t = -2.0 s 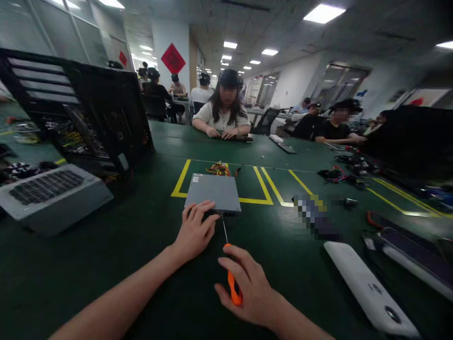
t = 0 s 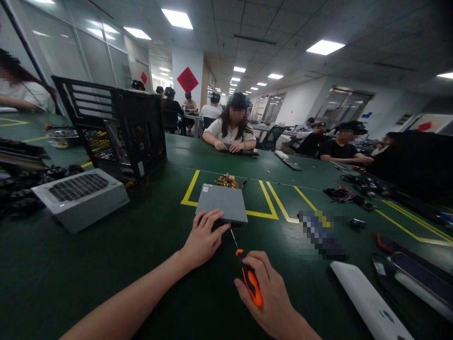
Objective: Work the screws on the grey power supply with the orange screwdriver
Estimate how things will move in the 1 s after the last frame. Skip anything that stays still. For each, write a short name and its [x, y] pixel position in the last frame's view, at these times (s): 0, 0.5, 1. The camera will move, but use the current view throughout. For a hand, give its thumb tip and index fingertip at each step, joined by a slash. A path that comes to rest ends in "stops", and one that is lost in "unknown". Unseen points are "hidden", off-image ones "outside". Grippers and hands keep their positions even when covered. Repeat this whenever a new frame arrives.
right hand: [242, 279]/[241, 264] [247, 278]/[237, 268] [256, 292]/[241, 286]

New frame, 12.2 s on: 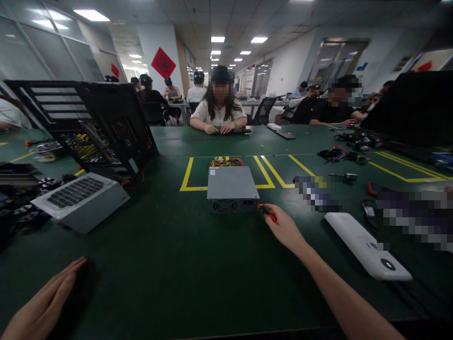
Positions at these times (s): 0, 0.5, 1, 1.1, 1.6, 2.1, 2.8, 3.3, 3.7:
orange and black screwdriver: [264, 210] [268, 207] [266, 206] [267, 206] [267, 205] [261, 204] [252, 183] [257, 196] [285, 210]
grey power supply with coloured wires: [232, 188] [232, 188] [232, 188] [232, 188] [232, 188] [232, 188] [224, 173] [228, 187] [228, 190]
right hand: [266, 215]/[263, 206] [272, 213]/[267, 203] [270, 212]/[265, 202] [271, 212]/[266, 202] [272, 211]/[266, 201] [255, 189]/[253, 194] [242, 173]/[245, 177] [246, 187]/[250, 192] [283, 208]/[277, 202]

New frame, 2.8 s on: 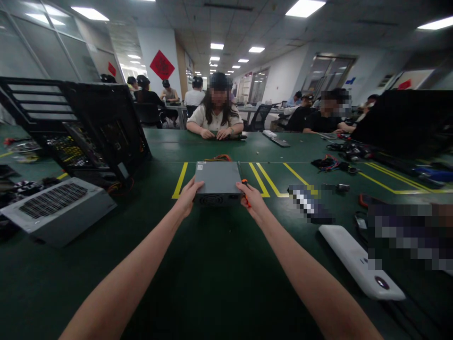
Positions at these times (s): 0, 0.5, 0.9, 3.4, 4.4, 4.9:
orange and black screwdriver: [247, 194] [252, 207] [280, 225] hidden [247, 270] [243, 262]
grey power supply with coloured wires: [219, 182] [222, 197] [218, 201] stops
left hand: [204, 181]/[206, 176] [207, 195]/[206, 191] [211, 228]/[218, 220] [224, 241]/[221, 248] [219, 232]/[225, 235] [221, 235]/[225, 236]
right hand: [237, 183]/[240, 186] [241, 198]/[244, 203] [278, 222]/[272, 215] unknown

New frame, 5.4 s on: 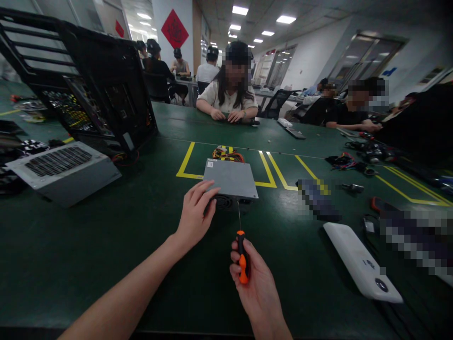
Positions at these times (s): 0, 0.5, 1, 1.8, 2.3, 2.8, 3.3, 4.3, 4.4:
orange and black screwdriver: [241, 244] [237, 246] [232, 249] stops
left hand: [213, 202]/[219, 193] [204, 200]/[213, 192] [201, 199]/[210, 192] [215, 217]/[225, 206] stops
right hand: [244, 240]/[241, 239] [238, 245]/[232, 242] [234, 245]/[225, 245] [236, 241]/[224, 243] [234, 234]/[219, 240] [235, 238]/[221, 241] [235, 237]/[220, 241] [234, 239]/[224, 241] [235, 239]/[228, 241]

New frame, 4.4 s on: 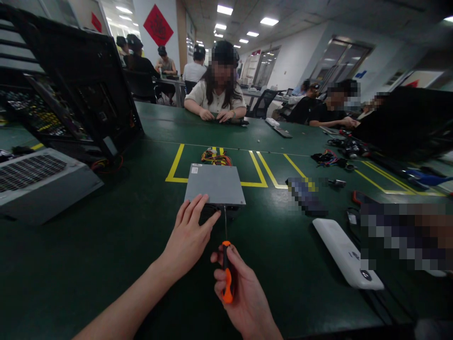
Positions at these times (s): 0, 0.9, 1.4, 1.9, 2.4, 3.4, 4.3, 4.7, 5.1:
right hand: [229, 246]/[222, 248] [230, 246]/[222, 247] [228, 249]/[220, 250] [229, 251]/[220, 250] [232, 252]/[223, 248] [232, 252]/[227, 250] [232, 252]/[228, 248] [232, 253]/[226, 249] [236, 252]/[227, 247]

